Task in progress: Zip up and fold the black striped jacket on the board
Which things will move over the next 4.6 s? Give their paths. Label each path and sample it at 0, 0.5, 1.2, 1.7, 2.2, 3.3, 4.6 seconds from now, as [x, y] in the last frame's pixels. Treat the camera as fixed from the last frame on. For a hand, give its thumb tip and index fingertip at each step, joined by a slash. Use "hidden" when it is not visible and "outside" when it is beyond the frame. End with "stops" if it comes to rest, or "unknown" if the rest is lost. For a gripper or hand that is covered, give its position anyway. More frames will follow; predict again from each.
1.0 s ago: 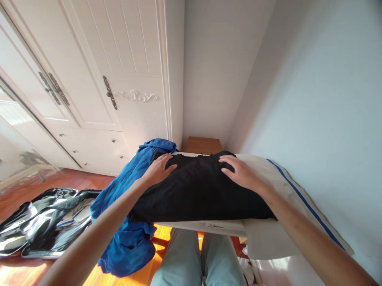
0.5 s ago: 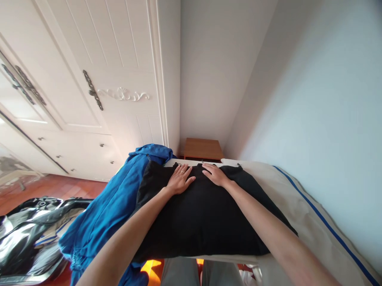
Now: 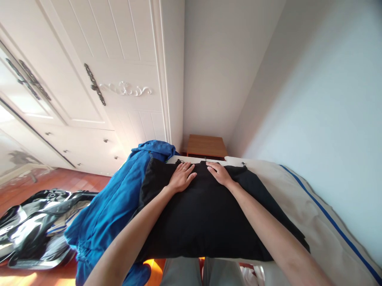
left hand: [195, 174]/[195, 165] [179, 159]/[185, 160] [173, 158]/[177, 158] [187, 168]/[188, 164] [189, 170]/[187, 162] [181, 192]/[181, 182] [132, 250]/[152, 236]
right hand: [208, 167]/[204, 164] [207, 166]/[204, 164] [209, 165]/[206, 164] [221, 170]/[218, 162] [226, 167]/[225, 163] [198, 206]/[197, 184] [230, 267]/[220, 224]

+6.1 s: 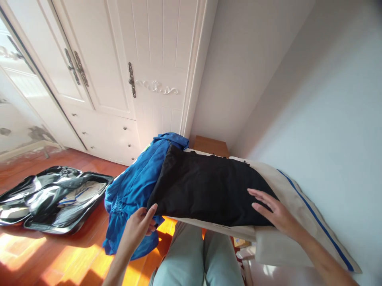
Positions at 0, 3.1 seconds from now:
black garment: [206, 189] [226, 186]
left hand: [158, 205]/[151, 217] [177, 176]/[177, 168]
right hand: [254, 204]/[249, 190] [275, 167]/[275, 165]

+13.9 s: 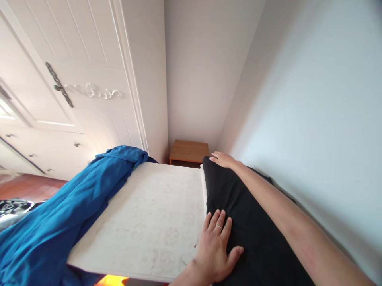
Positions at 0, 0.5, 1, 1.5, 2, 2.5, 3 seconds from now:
black garment: [254, 222] [252, 219] [258, 230] stops
left hand: [242, 251]/[233, 218] [241, 249]/[231, 216] [240, 252]/[231, 217] [238, 250]/[232, 217] [239, 256]/[234, 219] [222, 237]/[225, 216] [225, 210]/[224, 197]
right hand: [211, 158]/[212, 154] [201, 162]/[206, 168] unknown

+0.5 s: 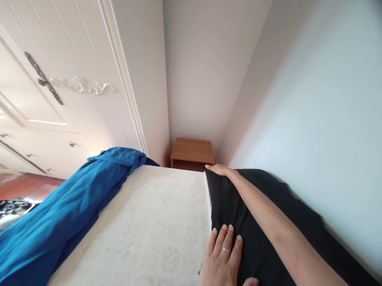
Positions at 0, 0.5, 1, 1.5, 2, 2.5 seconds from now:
black garment: [263, 230] [271, 246] stops
left hand: [255, 280]/[243, 237] [254, 283]/[242, 237] [251, 280]/[242, 237] outside/[246, 241] [231, 265]/[235, 237] [234, 229]/[232, 210]

